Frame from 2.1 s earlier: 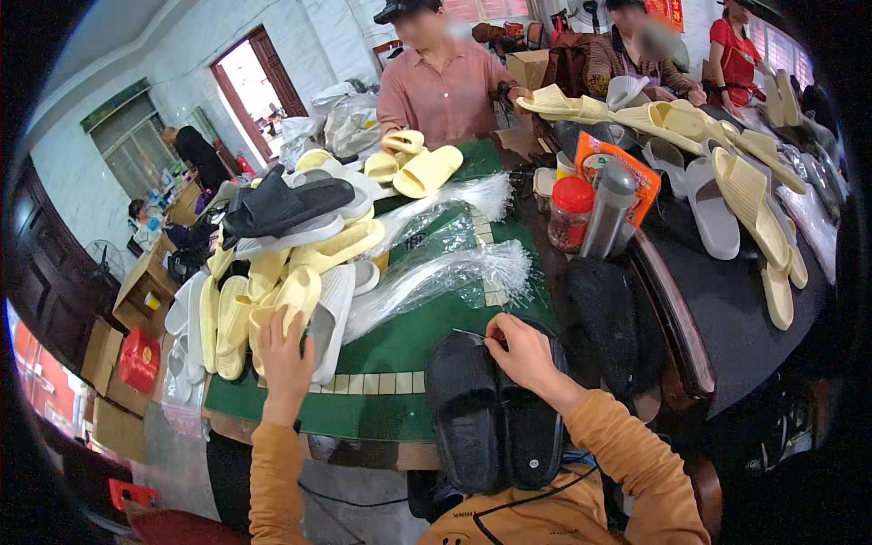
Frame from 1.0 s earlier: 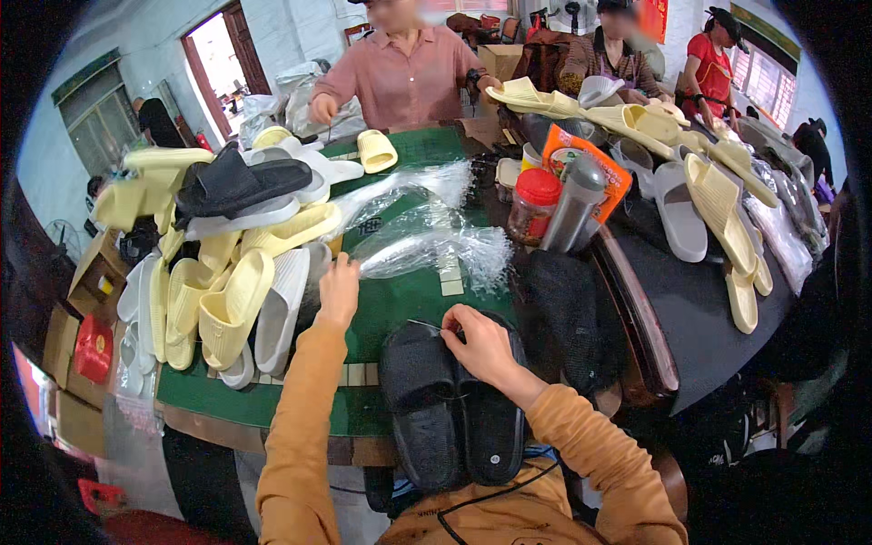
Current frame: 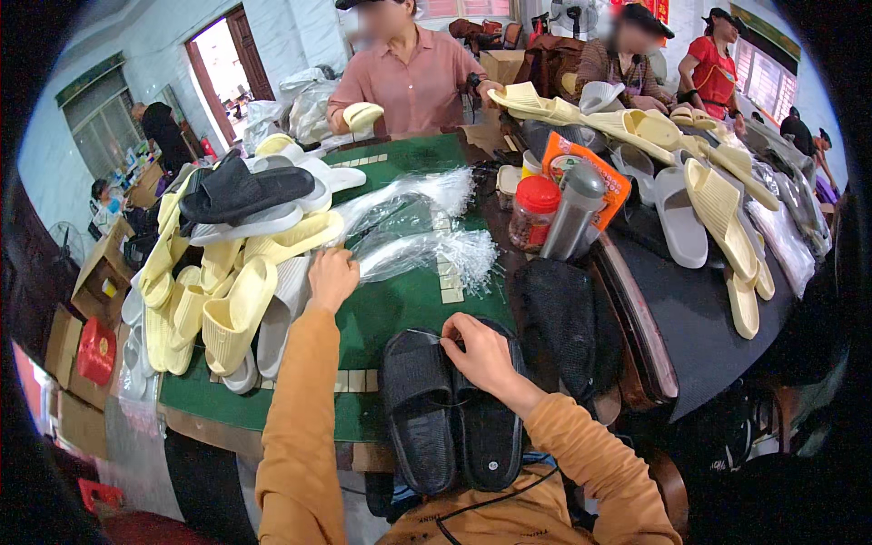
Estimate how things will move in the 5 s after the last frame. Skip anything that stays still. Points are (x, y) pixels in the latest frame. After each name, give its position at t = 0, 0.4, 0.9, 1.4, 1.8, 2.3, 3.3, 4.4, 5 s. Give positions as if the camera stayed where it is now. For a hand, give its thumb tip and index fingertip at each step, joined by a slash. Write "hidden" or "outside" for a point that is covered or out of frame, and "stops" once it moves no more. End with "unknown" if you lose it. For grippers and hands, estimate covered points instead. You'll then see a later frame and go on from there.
bagged bundle of white plastic ties: (420, 251) (420, 251) (398, 253) (404, 253) (405, 249) (411, 243) (420, 244) (403, 254) (407, 245)
left hand: (347, 266)/(348, 256) (327, 269)/(338, 262) (328, 275)/(335, 263) (303, 265)/(313, 245) (303, 272)/(315, 248) (343, 283)/(337, 245) (372, 264)/(381, 246) (426, 266)/(432, 229) (441, 379)/(437, 331)
right hand: (445, 339)/(451, 334) (443, 349)/(440, 340) (372, 288)/(353, 270) (392, 265)/(380, 264) (385, 255)/(377, 255) (426, 245)/(418, 225) (494, 263)/(476, 247) (492, 275)/(478, 249) (456, 312)/(456, 308)

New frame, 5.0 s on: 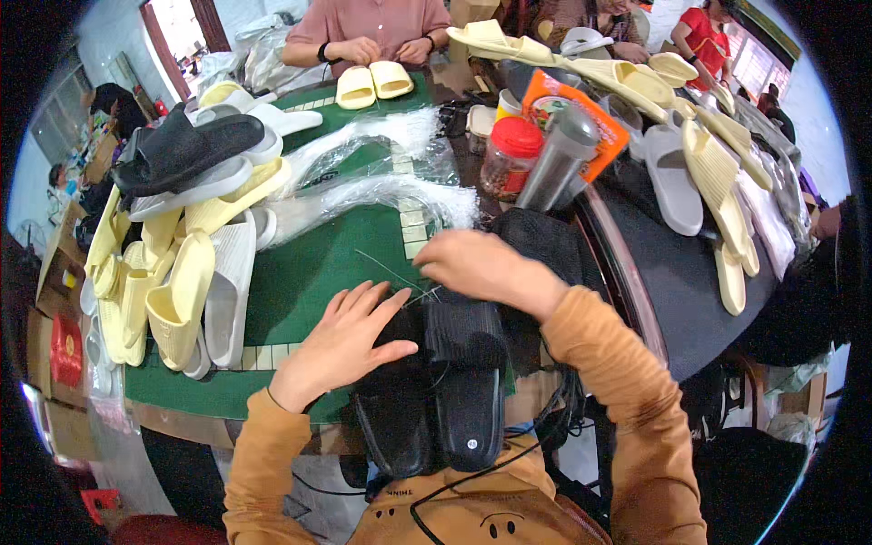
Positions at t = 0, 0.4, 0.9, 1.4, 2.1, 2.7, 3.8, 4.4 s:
thin clear plastic tie: (416, 277) (410, 295) (427, 288) (435, 266) (432, 292) (421, 290) (409, 286) (395, 284)
left hand: (411, 348)/(404, 292) (425, 352)/(411, 308) (434, 325)/(418, 312) (432, 323)/(423, 280) (442, 334)/(434, 297) (433, 336)/(417, 293) (407, 334)/(408, 294) (428, 339)/(412, 292)
right hand: (425, 269)/(425, 263) (421, 283)/(422, 282) (446, 278)/(433, 271) (452, 272)/(448, 251) (444, 287)/(441, 280) (432, 293)/(428, 287) (418, 289)/(420, 283) (422, 288)/(427, 282)

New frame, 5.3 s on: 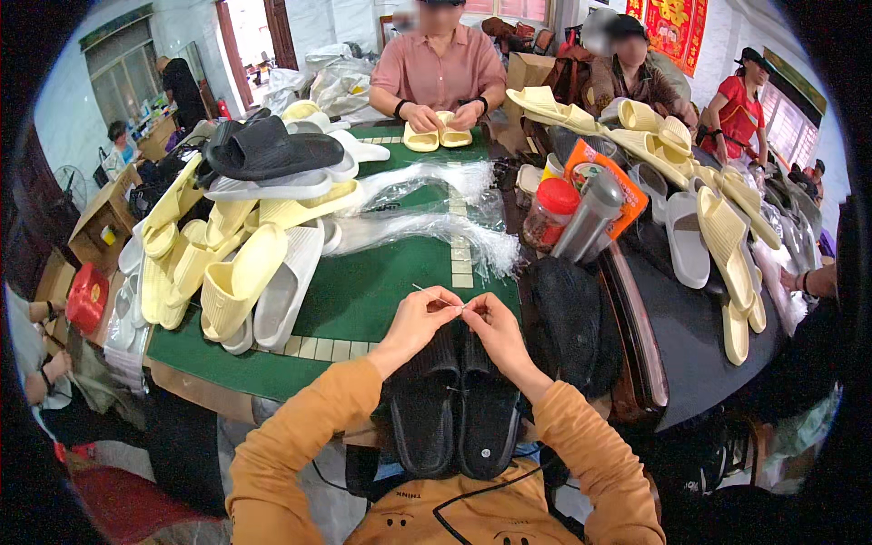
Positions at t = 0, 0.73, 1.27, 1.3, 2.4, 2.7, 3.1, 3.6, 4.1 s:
left hand: (457, 309)/(458, 308) (438, 299)/(443, 296) (434, 302)/(438, 283) (434, 303)/(437, 281) (443, 316)/(438, 311) (446, 311)/(444, 308) (451, 311)/(448, 310) stops
right hand: (465, 312)/(468, 311) (483, 295)/(478, 297) (503, 290)/(494, 294) (501, 292)/(493, 297) (481, 314)/(480, 313) (476, 308)/(473, 307) (462, 308)/(461, 302) (462, 311)/(465, 308) (463, 311)/(468, 308)

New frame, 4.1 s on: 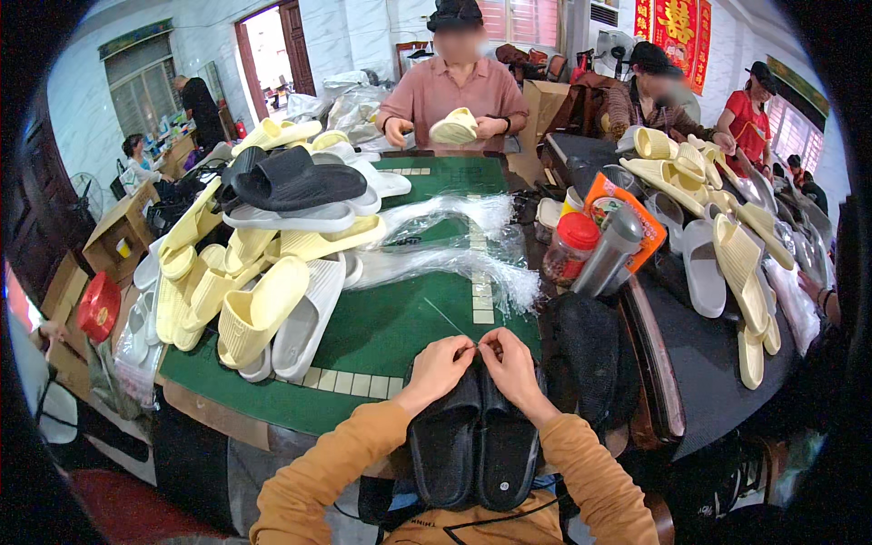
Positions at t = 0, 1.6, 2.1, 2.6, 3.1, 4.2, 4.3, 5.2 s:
thin clear plastic tie: (451, 323) (462, 320) (455, 319) (512, 315) (523, 328) (482, 400) (481, 399) (474, 393)
left hand: (472, 350)/(468, 348) (469, 352)/(474, 348) (464, 351)/(464, 346) (462, 351)/(462, 350) (459, 348)/(467, 342) (486, 386)/(496, 373) (564, 455)/(578, 426) (631, 455)/(641, 429)
right hand: (483, 346)/(487, 343) (490, 341)/(494, 338) (487, 338)/(490, 334) (523, 300)/(528, 295) (525, 330)/(535, 320) (500, 410)/(506, 402) (514, 409)/(515, 403) (505, 409)/(509, 402)

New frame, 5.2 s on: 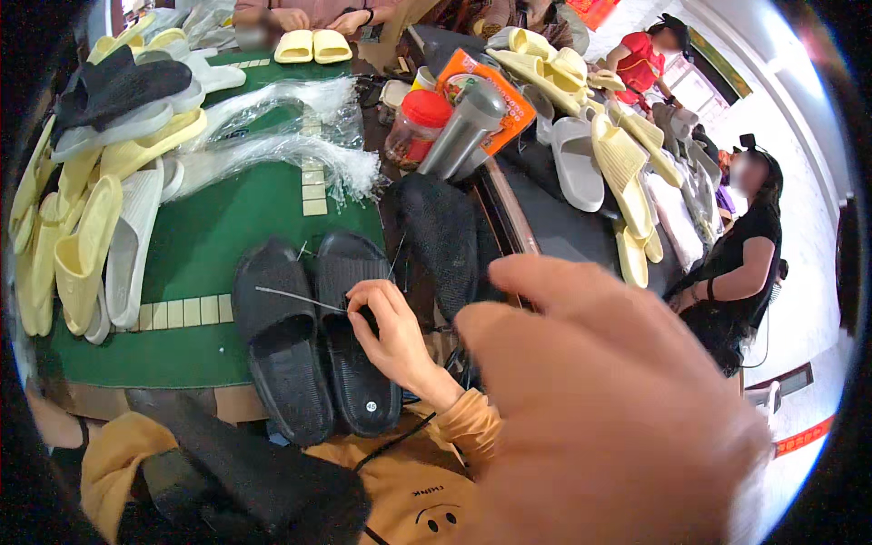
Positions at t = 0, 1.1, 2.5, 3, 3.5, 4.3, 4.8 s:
thin clear plastic tie: (311, 301) (324, 297) (335, 262) (455, 268) (487, 318) hidden hidden
pale yellow ribbed slippers: (621, 172) (621, 172) (621, 172) (621, 172) (621, 172) (616, 165) (625, 192)
left hand: (526, 383)/(536, 344) (548, 391)/(576, 333) (301, 415)/(306, 363) (339, 411)/(334, 357) (355, 391)/(340, 341) stops
right hand: (351, 316)/(353, 307) (367, 314)/(371, 307) (360, 299)/(360, 293) (448, 300)/(446, 296) (534, 310)/(536, 305) (638, 186)/(642, 184) (634, 200)/(627, 203)

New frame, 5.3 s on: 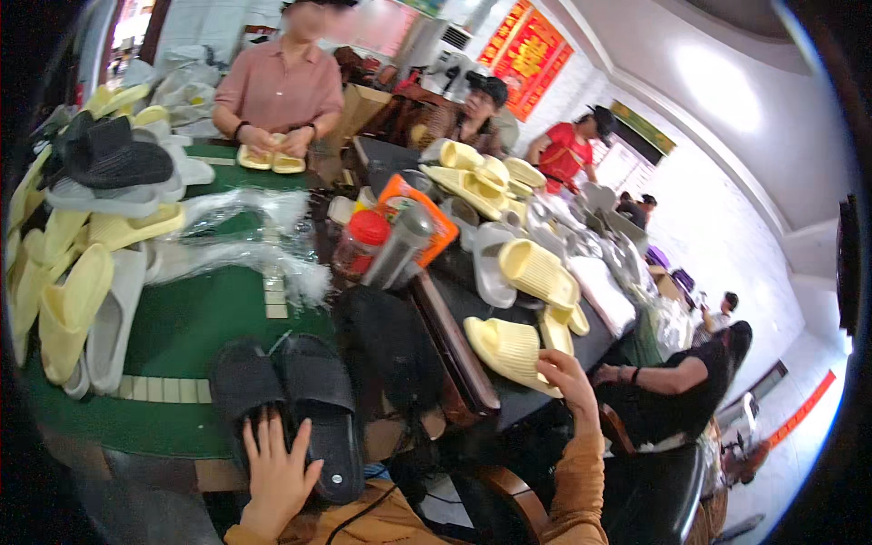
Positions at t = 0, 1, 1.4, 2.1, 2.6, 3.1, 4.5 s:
pair of black slippers: (286, 411) (286, 411) (286, 411) (286, 411) (287, 415) (289, 419) (264, 433)
pale yellow ribbed slippers: (512, 352) (509, 368) (511, 368) (507, 372) (552, 306) (508, 307) (497, 350)
left hand: (320, 465)/(303, 423) (317, 468)/(302, 424) (318, 467)/(303, 424) (320, 467)/(307, 424) (324, 464)/(312, 422) (325, 463)/(312, 421) (286, 475)/(278, 438)
right hand: (537, 364)/(534, 360) (547, 370)/(548, 359) (534, 363)/(541, 335) (531, 348)/(531, 345) (564, 320)/(567, 307) (533, 314)/(537, 316) (523, 353)/(529, 357)

